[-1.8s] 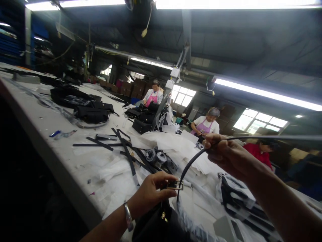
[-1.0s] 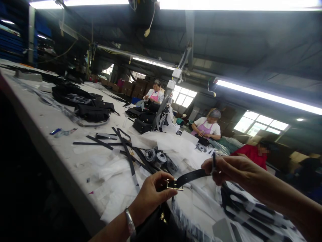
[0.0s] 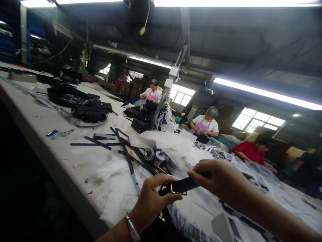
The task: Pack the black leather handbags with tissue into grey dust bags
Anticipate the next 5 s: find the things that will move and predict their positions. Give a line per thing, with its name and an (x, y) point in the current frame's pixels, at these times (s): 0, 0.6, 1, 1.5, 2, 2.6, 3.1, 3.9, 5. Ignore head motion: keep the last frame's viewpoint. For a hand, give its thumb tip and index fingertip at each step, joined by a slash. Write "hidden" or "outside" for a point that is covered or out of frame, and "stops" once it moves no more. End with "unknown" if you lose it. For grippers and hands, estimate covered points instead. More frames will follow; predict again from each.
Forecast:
black leather handbag with buckled handle: (161, 228) (165, 241) (159, 234) (159, 223) (154, 223) (154, 221) (152, 223) (154, 222) (151, 225)
left hand: (184, 197)/(180, 183) (175, 192)/(175, 176) (131, 197)/(132, 191) (148, 204)/(151, 196) (145, 203)/(151, 193) (152, 197)/(154, 197) (153, 201)/(154, 203) (155, 198)/(156, 202) (156, 203)/(156, 199)
right hand: (187, 173)/(194, 183) (180, 195)/(173, 176) (183, 196)/(178, 195) (184, 197)/(176, 187) (166, 192)/(164, 198) (163, 196)/(160, 193) (156, 201)/(151, 198) (158, 203)/(153, 197) (157, 204)/(156, 195)

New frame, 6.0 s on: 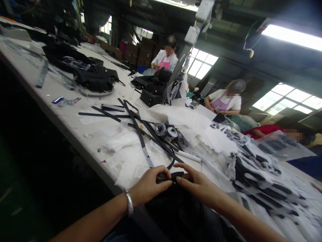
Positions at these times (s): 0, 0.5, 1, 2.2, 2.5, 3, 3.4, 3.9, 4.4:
black leather handbag with buckled handle: (181, 216) (200, 229) (215, 240) outside stops
left hand: (172, 183)/(171, 180) (193, 185)/(195, 177) (206, 194)/(209, 184) (221, 166)/(222, 168) (225, 178)/(222, 174) (231, 189)/(227, 173) (238, 196)/(226, 170) (221, 177)/(219, 178) (202, 171)/(203, 173)
right hand: (176, 181)/(172, 169) (218, 217)/(200, 184) (222, 207)/(215, 195) (249, 196)/(225, 188) (252, 208)/(227, 193) (272, 222)/(237, 195) (258, 219)/(232, 197) (239, 187)/(219, 175) (247, 181)/(218, 175)

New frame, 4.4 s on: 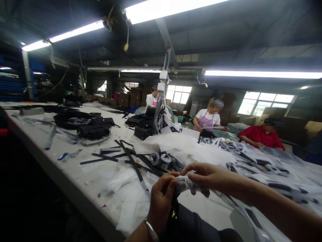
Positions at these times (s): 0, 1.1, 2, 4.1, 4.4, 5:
black leather handbag with buckled handle: (190, 227) (209, 237) outside (194, 227) (200, 217) (198, 226)
left hand: (173, 180)/(177, 182) (191, 181)/(191, 166) (180, 183)/(176, 178) unknown
right hand: (186, 174)/(183, 179) (219, 195)/(202, 173) (254, 229)/(238, 220) (222, 212)/(220, 219) (231, 237)/(227, 216) outside/(205, 241)

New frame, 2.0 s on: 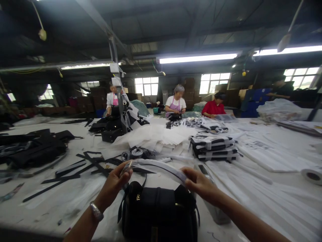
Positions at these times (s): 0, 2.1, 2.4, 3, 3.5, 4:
black leather handbag with buckled handle: (158, 215) (164, 198) (163, 189) (165, 195) (165, 201) (161, 199)
right hand: (183, 180)/(180, 178) (182, 176)/(183, 182) (186, 191)/(183, 178) (185, 213)/(170, 204) (186, 224)/(168, 214) (148, 174)/(145, 175)

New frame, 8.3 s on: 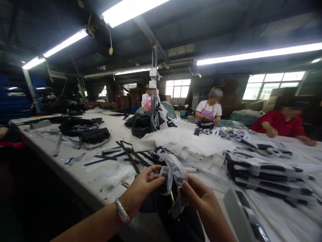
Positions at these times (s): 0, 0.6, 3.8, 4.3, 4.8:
left hand: (165, 175)/(165, 167) (169, 169)/(167, 161) unknown
right hand: (183, 182)/(175, 173) (182, 181)/(179, 171) (190, 175)/(190, 171) (196, 179)/(197, 177) (193, 179)/(194, 176)

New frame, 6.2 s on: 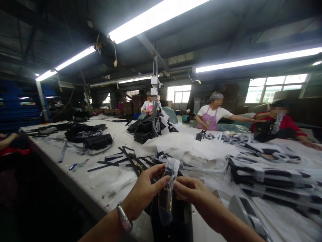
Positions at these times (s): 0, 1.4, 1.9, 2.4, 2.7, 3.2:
black leather handbag with buckled handle: (174, 218) hidden hidden (165, 193) (166, 192) (171, 196)

